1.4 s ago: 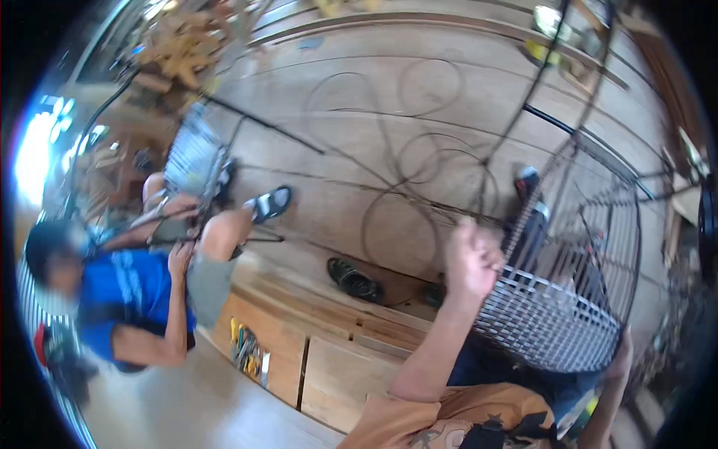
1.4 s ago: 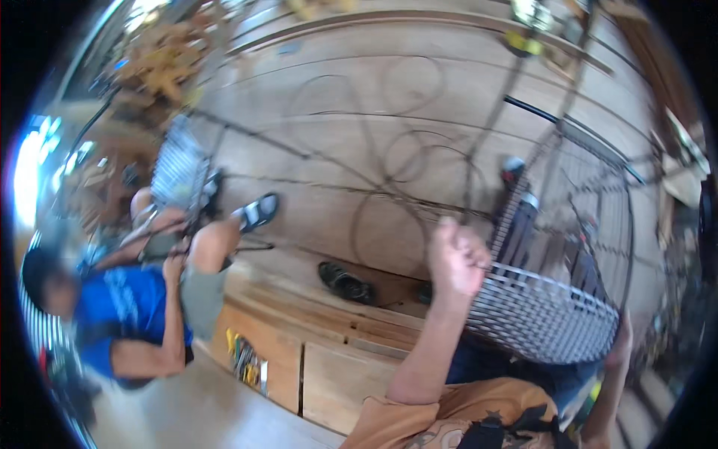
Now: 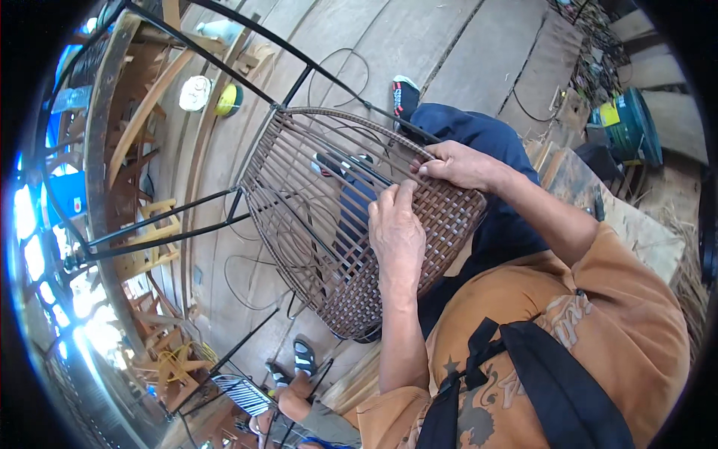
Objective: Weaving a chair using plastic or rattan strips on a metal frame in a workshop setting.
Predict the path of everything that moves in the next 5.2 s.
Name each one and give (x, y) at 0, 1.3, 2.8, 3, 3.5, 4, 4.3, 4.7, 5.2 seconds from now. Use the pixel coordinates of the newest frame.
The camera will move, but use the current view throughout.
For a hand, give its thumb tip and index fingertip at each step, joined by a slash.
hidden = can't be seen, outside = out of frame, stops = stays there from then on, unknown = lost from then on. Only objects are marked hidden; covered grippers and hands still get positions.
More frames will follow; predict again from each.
black metal chair frame with partly woven brown seat: (331, 202) (345, 172) (334, 201) (334, 196) (346, 183) (335, 215) (316, 250) (316, 240) (316, 248)
left hand: (404, 213)/(409, 186) (344, 321)/(330, 319) (341, 321)/(341, 305) (341, 321)/(342, 305) (341, 314)/(338, 302) (338, 315)/(337, 302) stops
right hand: (421, 171)/(422, 173) (407, 84)/(406, 73) (381, 97)/(393, 79) (383, 93)/(396, 74) (391, 63)/(398, 59) (357, 93)/(348, 67) (304, 215)/(313, 216) (315, 221)/(328, 211) (313, 231)/(327, 221)

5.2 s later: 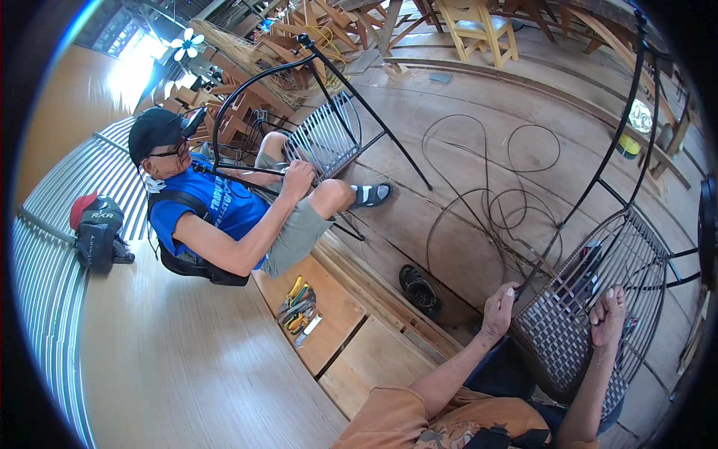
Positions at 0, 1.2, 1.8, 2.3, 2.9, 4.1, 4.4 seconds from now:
black metal chair frame with partly woven brown seat: (597, 286) (600, 293) (612, 302) (607, 287) (606, 284) (604, 295) (604, 297)
left hand: (508, 290)/(516, 286) (510, 291)/(515, 289) (539, 280)/(531, 265) (558, 270)/(557, 286) (542, 238)/(542, 260) (539, 256)/(533, 260) (549, 303)/(536, 296)
right hand: (613, 289)/(613, 298) (624, 303)/(621, 305) (597, 355)/(606, 343) (573, 336)/(585, 323) (573, 332)/(581, 325) (581, 341)/(587, 332) (580, 338)/(586, 330)

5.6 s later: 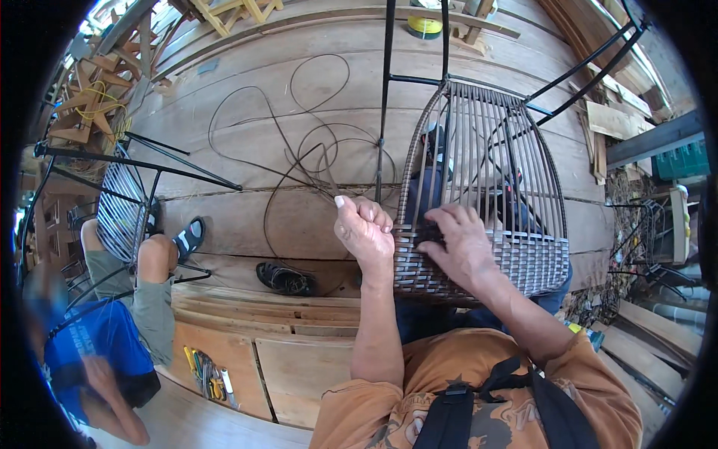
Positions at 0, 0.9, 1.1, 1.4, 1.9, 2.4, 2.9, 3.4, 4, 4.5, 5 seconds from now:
black metal chair frame with partly woven brown seat: (482, 174) (502, 186) (493, 188) (491, 188) (501, 190) (492, 186) (475, 181) (481, 178) (495, 184) (497, 184) (481, 184)
flat brown weaving strip: (395, 228) (385, 225) (385, 225) (385, 225) (385, 225) (385, 225) (385, 225) (385, 225) (385, 225) (385, 225) (366, 234)
left hand: (335, 197)/(364, 218) (453, 254)/(466, 236) (490, 239)/(499, 226) (483, 242)/(492, 236) (507, 251)/(520, 235) (528, 246)/(538, 236) (531, 254)/(539, 240) (521, 277)/(530, 258) (484, 248)/(497, 236) (421, 264)/(409, 245) (379, 223)/(383, 237)
right hand: (430, 242)/(432, 219) (532, 249)/(527, 230) (514, 248)/(511, 231) (510, 250)/(506, 237) (566, 230)/(562, 228) (549, 233)/(541, 239) (543, 226)/(549, 216) (533, 226)/(556, 203) (511, 250)/(507, 236) (490, 241)/(481, 224) (426, 250)/(414, 234)

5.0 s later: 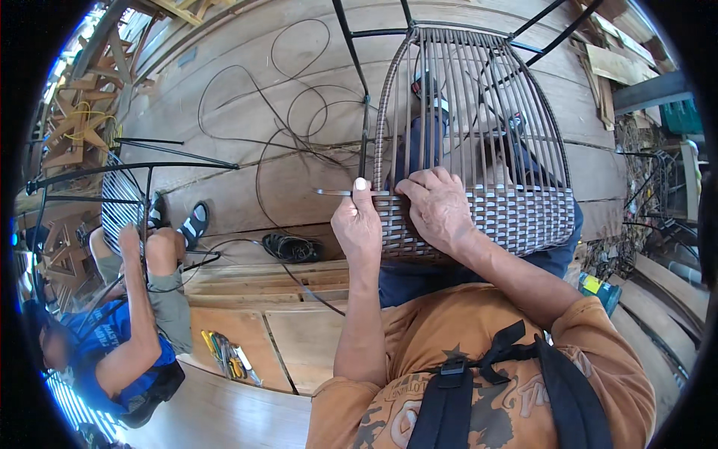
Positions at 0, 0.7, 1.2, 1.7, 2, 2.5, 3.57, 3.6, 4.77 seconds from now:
black metal chair frame with partly woven brown seat: (471, 129) (465, 120) (467, 120) (459, 118) (459, 118) (462, 76) (461, 41) (470, 39) (462, 69)
long looped brown rattan strip: (292, 129) (292, 129) (292, 129) (292, 129) (292, 129) (292, 129) (292, 129) (292, 129) (268, 145)
flat brown weaving strip: (350, 193) (345, 195) (364, 184) (360, 199) stops
left hand: (363, 181)/(372, 194) (355, 185)/(368, 199) (368, 189)/(370, 185) (352, 213)/(361, 209) (343, 213)/(359, 206) (362, 142)/(358, 132) (341, 42)/(347, 68) (343, 40)/(349, 67) (340, 203)/(324, 203)
right hand: (418, 204)/(403, 188) (420, 205)/(404, 191) (417, 205)/(402, 191) (583, 201)/(585, 192) (581, 213)/(570, 203) (615, 150)/(604, 142) (623, 97)/(604, 84) (619, 103)/(603, 90) (606, 153)/(610, 146)

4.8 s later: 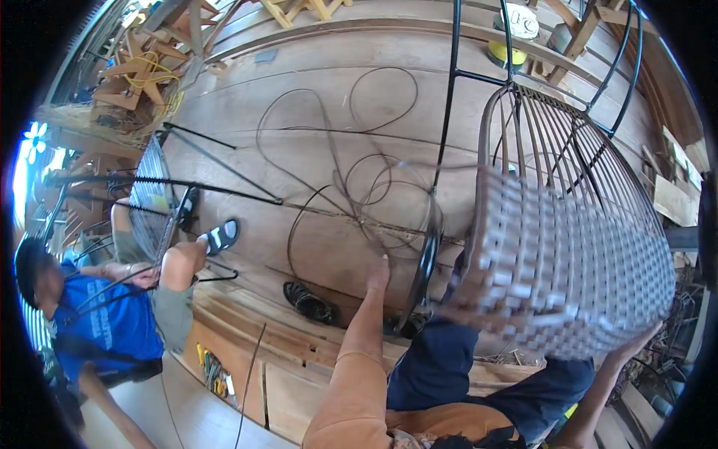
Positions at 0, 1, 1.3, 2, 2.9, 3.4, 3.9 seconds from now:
black metal chair frame with partly woven brown seat: (561, 191) (568, 205) (562, 190) (624, 173) (608, 169) (562, 193) (556, 199)
long looped brown rattan strip: (348, 180) (406, 102) (454, 142) stops
left hand: (393, 266)/(379, 259) (408, 78)/(399, 62) (412, 207)/(407, 188) (425, 137)/(438, 180) (427, 253)/(450, 267) (474, 341)/(475, 332) (474, 344)/(468, 340)
right hand: (648, 327)/(655, 317) (636, 351)/(646, 346) (645, 321)/(640, 301) (672, 263)/(654, 258) (680, 222)/(660, 218) (666, 235)/(654, 220) (655, 243)/(645, 230)

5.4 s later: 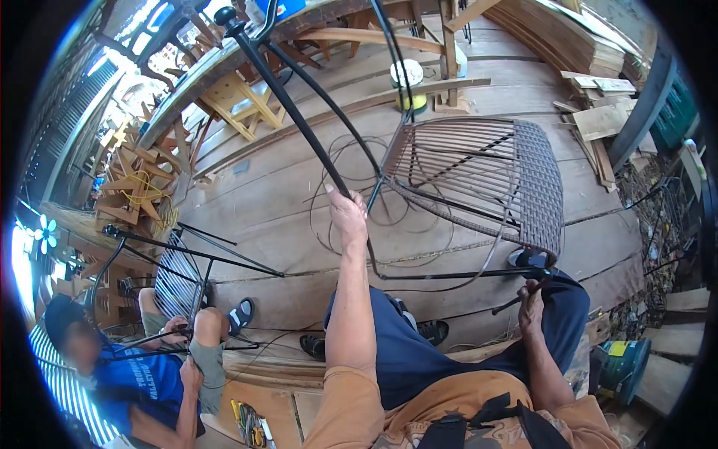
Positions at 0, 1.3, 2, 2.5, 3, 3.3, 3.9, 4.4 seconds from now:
black metal chair frame with partly woven brown seat: (449, 174) (463, 133) (485, 128) (484, 128) (473, 132) (472, 127) (453, 133) (446, 141)
flat brown weaving strip: (491, 249) (491, 249) (517, 174) (531, 169) (523, 182) (514, 174) hidden hidden
left hand: (326, 185)/(352, 203) (446, 157)/(440, 129) (512, 160)/(517, 149) (510, 164)/(515, 150) (523, 156)/(517, 142) (522, 147)/(516, 133) (530, 145)/(525, 141) (532, 160)/(527, 148)
right hand: (525, 290)/(527, 283) (542, 224)/(544, 219) (517, 189)/(516, 178) (541, 193)/(530, 191) (518, 222)/(507, 224) (525, 179)/(508, 176) (529, 191)/(525, 200) (535, 177)/(526, 184)

